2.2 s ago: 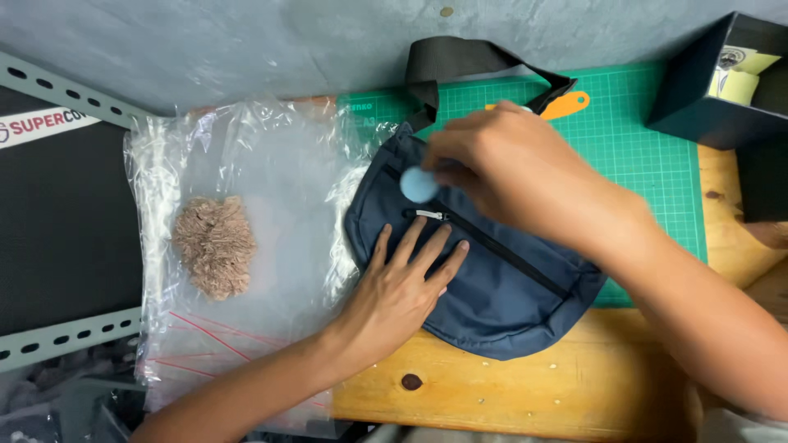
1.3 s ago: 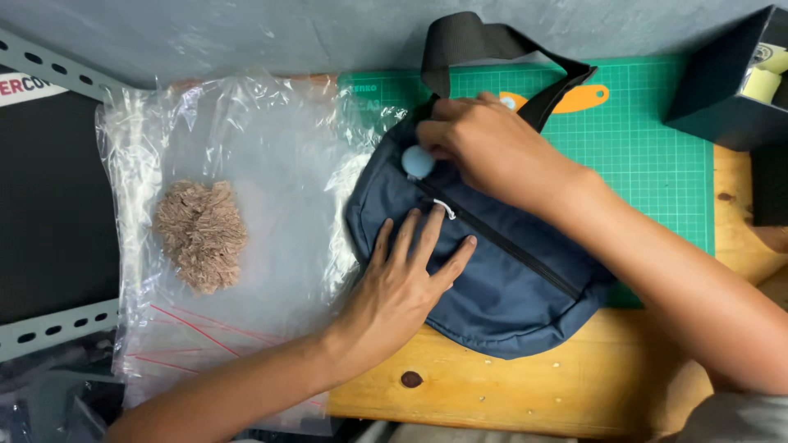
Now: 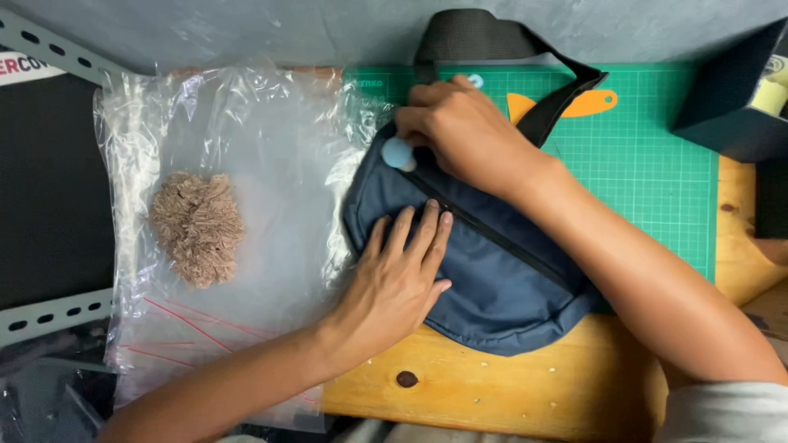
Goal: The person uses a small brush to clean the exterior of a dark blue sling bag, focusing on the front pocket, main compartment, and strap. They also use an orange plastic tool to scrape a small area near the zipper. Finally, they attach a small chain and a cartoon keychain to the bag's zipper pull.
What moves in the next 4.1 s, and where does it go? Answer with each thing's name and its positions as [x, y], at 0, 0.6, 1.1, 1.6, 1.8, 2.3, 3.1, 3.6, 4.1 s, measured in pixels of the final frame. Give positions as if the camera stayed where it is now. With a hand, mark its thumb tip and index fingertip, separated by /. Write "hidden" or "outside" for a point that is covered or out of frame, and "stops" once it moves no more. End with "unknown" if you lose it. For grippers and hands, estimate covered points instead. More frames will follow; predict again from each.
dark blue sling bag: [470, 244] [468, 239] [468, 238] [465, 241] [470, 247] [464, 242] [451, 238] [457, 228] [468, 235]
small light blue brush: [403, 149] [611, 285] [553, 309] [526, 271] [420, 201] [569, 293] [514, 312] [529, 251] [582, 167]
left hand: [451, 281]/[447, 214] [450, 284]/[450, 212] [467, 313]/[453, 210] [456, 321]/[433, 263] [453, 325]/[435, 263] [451, 323]/[429, 259] [422, 317]/[394, 296] [466, 339]/[464, 316] [492, 351]/[481, 320]
right hand: [420, 135]/[415, 144] [625, 287]/[614, 287] [560, 307]/[567, 321] [536, 273]/[539, 283] [445, 191]/[443, 201] [586, 291]/[574, 296] [527, 313]/[544, 321] [557, 264]/[541, 258] [597, 171]/[599, 174]

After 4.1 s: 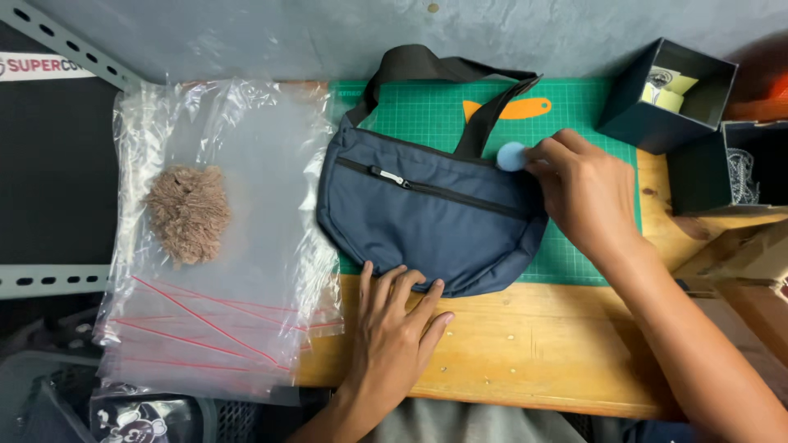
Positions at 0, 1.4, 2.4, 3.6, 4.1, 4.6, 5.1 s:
dark blue sling bag: [428, 212] [422, 216] [426, 216] [439, 212] [436, 208] [439, 185] [493, 251]
small light blue brush: [521, 158] [537, 195] [355, 121] [607, 163] [598, 158] [604, 159] [600, 168]
left hand: [451, 313]/[440, 286] [482, 309]/[455, 251] [489, 320]/[459, 253] [497, 313]/[472, 248] [526, 255]/[525, 218] [304, 143]/[319, 133] [404, 218]/[403, 208]
right hand: [533, 159]/[535, 163] [547, 196]/[548, 192] [371, 121]/[365, 118] [608, 168]/[607, 156] [598, 181]/[603, 147] [609, 178]/[612, 145] [599, 167]/[599, 153]

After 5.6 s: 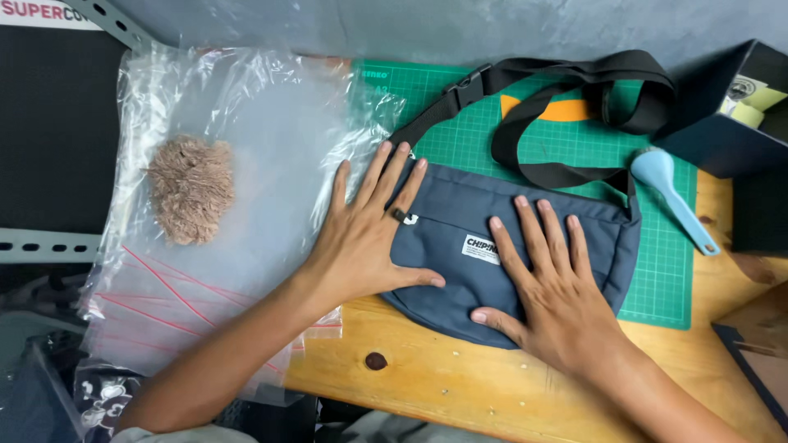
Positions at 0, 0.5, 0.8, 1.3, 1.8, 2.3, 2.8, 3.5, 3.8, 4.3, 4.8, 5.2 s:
dark blue sling bag: [505, 252] [491, 232] [480, 236] [473, 245] [466, 265] [482, 264] [481, 271] [464, 259] [461, 260] [460, 268] [459, 259] [456, 261]
small light blue brush: [671, 196] [671, 196] [569, 186] [322, 161] [643, 192] [741, 314] stops
left hand: [446, 284]/[425, 159] [414, 213]/[400, 154] [374, 181]/[378, 153] [364, 189]/[374, 159] [360, 188]/[358, 188] [349, 177]/[354, 166] [467, 166]/[447, 89] [404, 171]/[425, 144] [413, 177]/[424, 155] [435, 171]/[462, 112] [391, 152]/[413, 105] [390, 169]/[392, 130]

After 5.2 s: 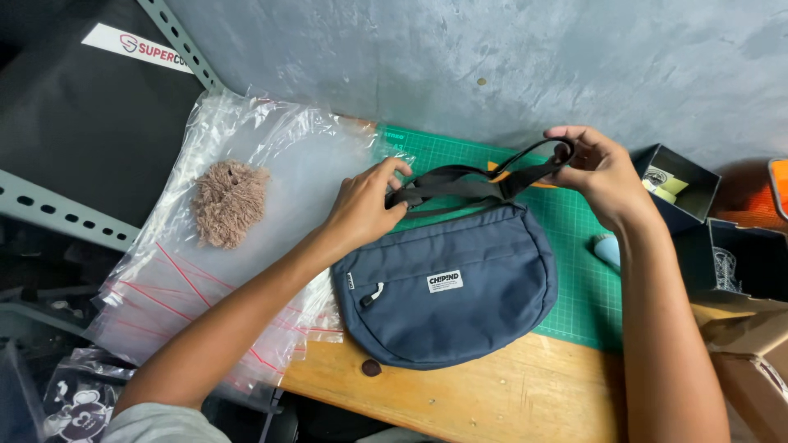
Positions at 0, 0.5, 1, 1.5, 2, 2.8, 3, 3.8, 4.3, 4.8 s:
dark blue sling bag: [448, 287] [447, 286] [435, 279] [425, 304] [425, 304] [459, 310] [459, 308] [455, 300] [457, 313] [456, 307]
left hand: [401, 206]/[406, 177] [399, 204]/[403, 202] [375, 189]/[408, 159] [417, 201]/[423, 190] [378, 189]/[410, 170] [430, 229]/[441, 185] [405, 196]/[426, 191] [419, 221]/[414, 199] [407, 214]/[408, 197] [384, 208]/[409, 202]
right hand: [547, 175]/[549, 135] [577, 146]/[577, 125] [529, 199]/[536, 177] [544, 235]/[546, 222] [492, 237]/[494, 200] [541, 224]/[521, 201] [534, 220]/[524, 206] [517, 222]/[514, 209] [539, 229]/[533, 222] [540, 234]/[538, 228]

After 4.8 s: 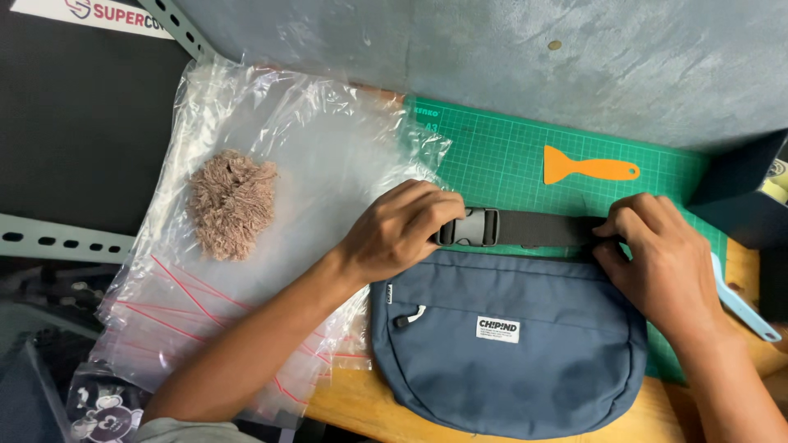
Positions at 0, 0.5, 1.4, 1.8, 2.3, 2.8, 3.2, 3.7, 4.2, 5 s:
dark blue sling bag: [505, 337] [505, 340] [509, 345] [513, 343] [520, 341] [521, 340] [518, 339] [514, 343] [511, 344] [503, 343]
left hand: [418, 215]/[453, 216] [450, 218]/[466, 205] [458, 219]/[462, 203] [473, 270]/[457, 260] [467, 269]/[451, 261] [456, 246]/[445, 256] [431, 257]/[414, 253] [421, 267]/[419, 252] [422, 264]/[422, 255] [418, 264]/[413, 257]
right hand: [609, 240]/[608, 236] [612, 235]/[596, 217] [494, 254]/[497, 187] [519, 222]/[512, 201] [537, 225]/[540, 211] [531, 221]/[537, 208] [472, 267]/[468, 249] [443, 244]/[456, 244] [459, 238]/[453, 240] [609, 263]/[626, 291]

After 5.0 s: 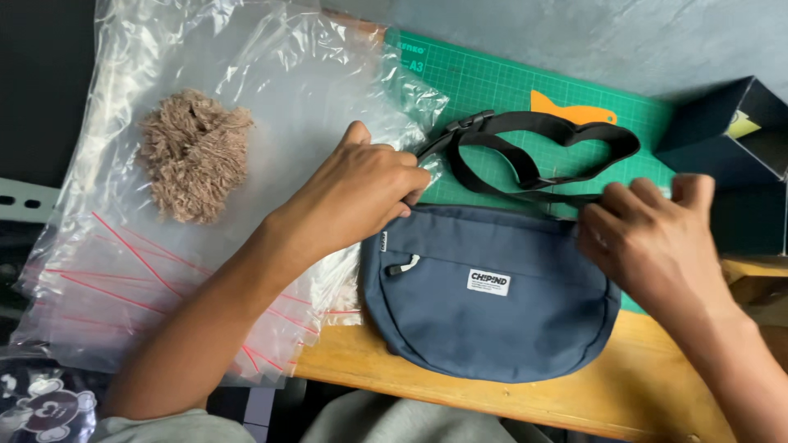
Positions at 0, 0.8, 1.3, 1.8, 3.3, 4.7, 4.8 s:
dark blue sling bag: [490, 289] [491, 282] [499, 272] [490, 286] [475, 291] stops
small light blue brush: [678, 228] [678, 228] [678, 228] [678, 228] [678, 228] [606, 295] [606, 298]
left hand: [403, 215]/[400, 207] [448, 204]/[447, 194] [466, 174]/[457, 179] [470, 199]/[452, 189] [408, 264]/[420, 220] [542, 320]/[563, 272] [541, 321]/[564, 272]
right hand: [588, 208]/[604, 234] [527, 171]/[528, 145] [527, 233]/[513, 223] [497, 235]/[525, 239] [476, 302]/[478, 252] [606, 297]/[591, 280] [609, 299]/[595, 276]

